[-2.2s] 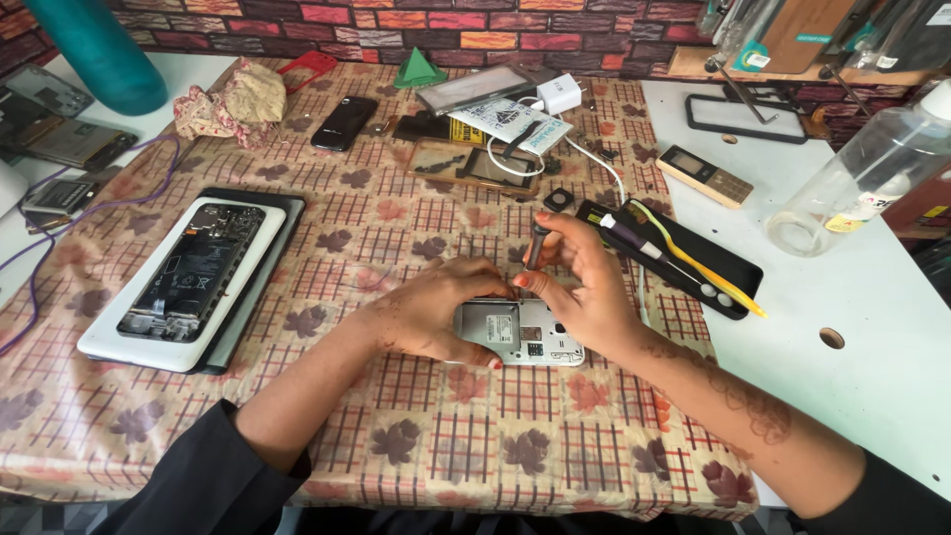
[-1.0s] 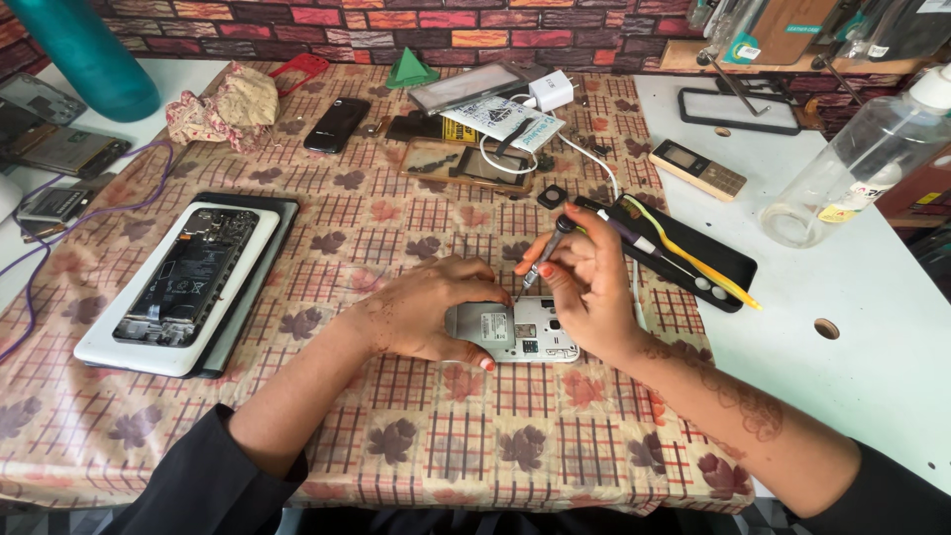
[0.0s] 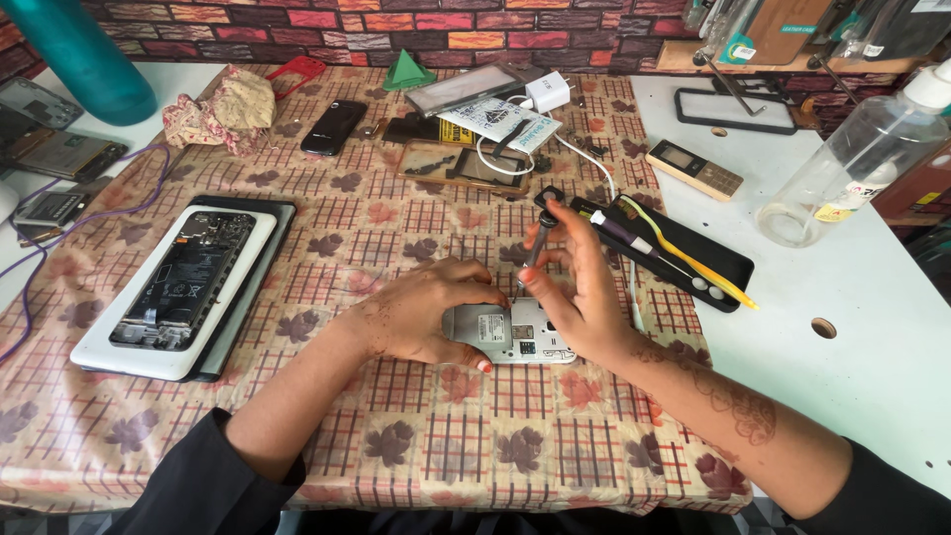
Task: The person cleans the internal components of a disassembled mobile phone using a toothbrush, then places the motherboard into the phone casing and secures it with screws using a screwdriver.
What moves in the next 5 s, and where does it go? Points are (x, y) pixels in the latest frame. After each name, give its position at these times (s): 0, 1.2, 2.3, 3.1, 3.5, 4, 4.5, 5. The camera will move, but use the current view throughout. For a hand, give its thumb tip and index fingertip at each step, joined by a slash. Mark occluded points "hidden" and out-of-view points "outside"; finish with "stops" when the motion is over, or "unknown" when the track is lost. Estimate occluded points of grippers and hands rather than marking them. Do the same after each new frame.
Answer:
precision screwdriver: (535, 253) (530, 258) (531, 260) (530, 275) (533, 277) (512, 282) (519, 278) (502, 304)
white phone with open back: (508, 330) (506, 332) (502, 334) (523, 341) (533, 344) (535, 345) (540, 340) (540, 339)
left hand: (480, 377)/(499, 309) (476, 378)/(497, 304) (484, 318)/(490, 307) (397, 314)/(374, 312) (402, 321)/(387, 305) (464, 378)/(496, 319) (472, 347)/(496, 318) (460, 345)/(490, 320)
right hand: (529, 276)/(549, 212) (523, 279)/(543, 212) (536, 273)/(556, 218) (528, 282)/(521, 232) (530, 284)/(523, 231) (508, 300)/(522, 244) (507, 310)/(542, 234) (496, 340)/(513, 268)

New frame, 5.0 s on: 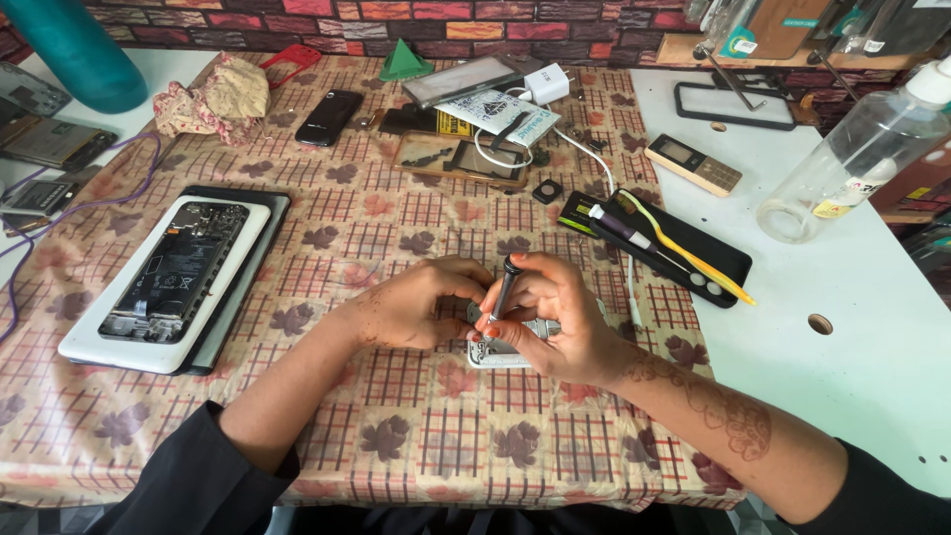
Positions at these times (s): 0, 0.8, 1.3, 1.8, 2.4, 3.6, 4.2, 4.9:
precision screwdriver: (501, 297) (494, 308) (489, 323) stops
left hand: (457, 339)/(488, 313) (456, 337)/(492, 314) (457, 336)/(485, 316) (463, 341)/(483, 317) (465, 343)/(492, 313) (465, 364)/(489, 316) (464, 364)/(489, 320) (458, 369)/(486, 329)
right hand: (495, 334)/(512, 262) (495, 328)/(505, 274) (481, 356)/(488, 312) (481, 354)/(492, 305) (486, 344)/(495, 285) (491, 348)/(488, 295) (487, 346)/(494, 282) (491, 349)/(500, 284)

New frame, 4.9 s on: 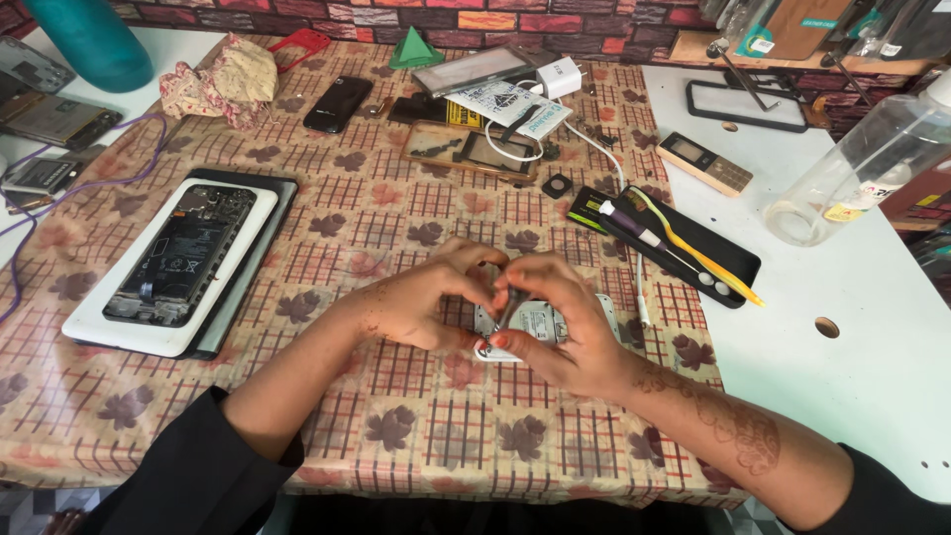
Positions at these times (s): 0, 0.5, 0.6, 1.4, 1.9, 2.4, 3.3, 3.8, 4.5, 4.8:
precision screwdriver: (504, 311) (505, 318) (508, 318) (505, 319) (517, 307) (513, 289) (527, 265) (523, 265) (493, 269) (489, 271)
left hand: (464, 360)/(494, 321) (459, 357)/(490, 337) (460, 357)/(489, 337) (457, 356)/(487, 337) (466, 338)/(483, 324) (403, 290)/(397, 280) (416, 293)/(407, 277) (424, 300)/(423, 279) (443, 305)/(453, 287) (444, 305)/(456, 286)
right hand: (501, 340)/(514, 275) (497, 346)/(509, 299) (497, 344)/(509, 297) (511, 335)/(509, 298) (520, 318)/(522, 278) (518, 299)/(491, 268) (520, 287)/(545, 232) (516, 284)/(539, 233) (500, 284)/(497, 236) (485, 295)/(489, 242)

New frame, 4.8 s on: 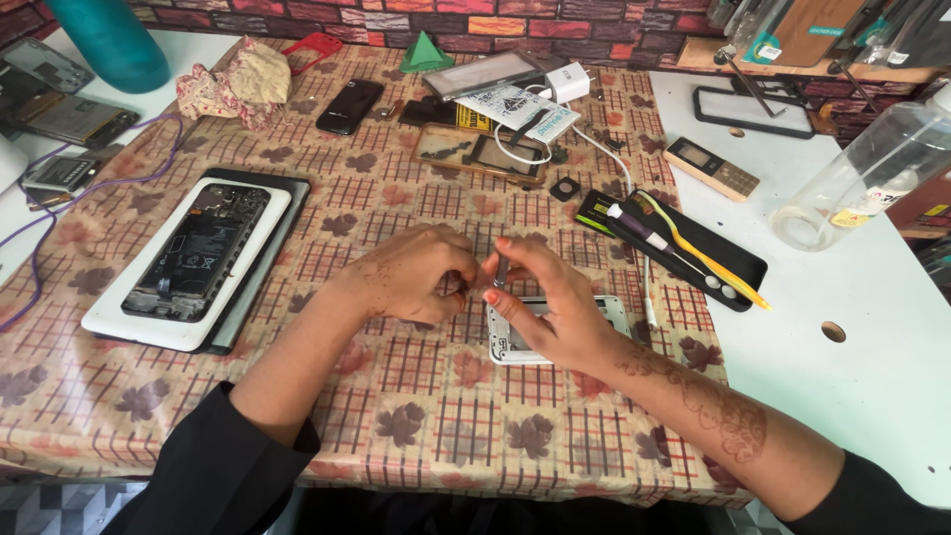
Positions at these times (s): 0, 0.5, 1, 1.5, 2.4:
precision screwdriver: (501, 270) (507, 256) stops
left hand: (455, 304)/(466, 286) (85, 108)/(43, 98) outside (72, 122)/outside (467, 271)/(477, 249)
right hand: (496, 295)/(502, 242) (508, 275)/(515, 225) (496, 282)/(509, 226) (495, 281)/(510, 219) (504, 275)/(520, 214)

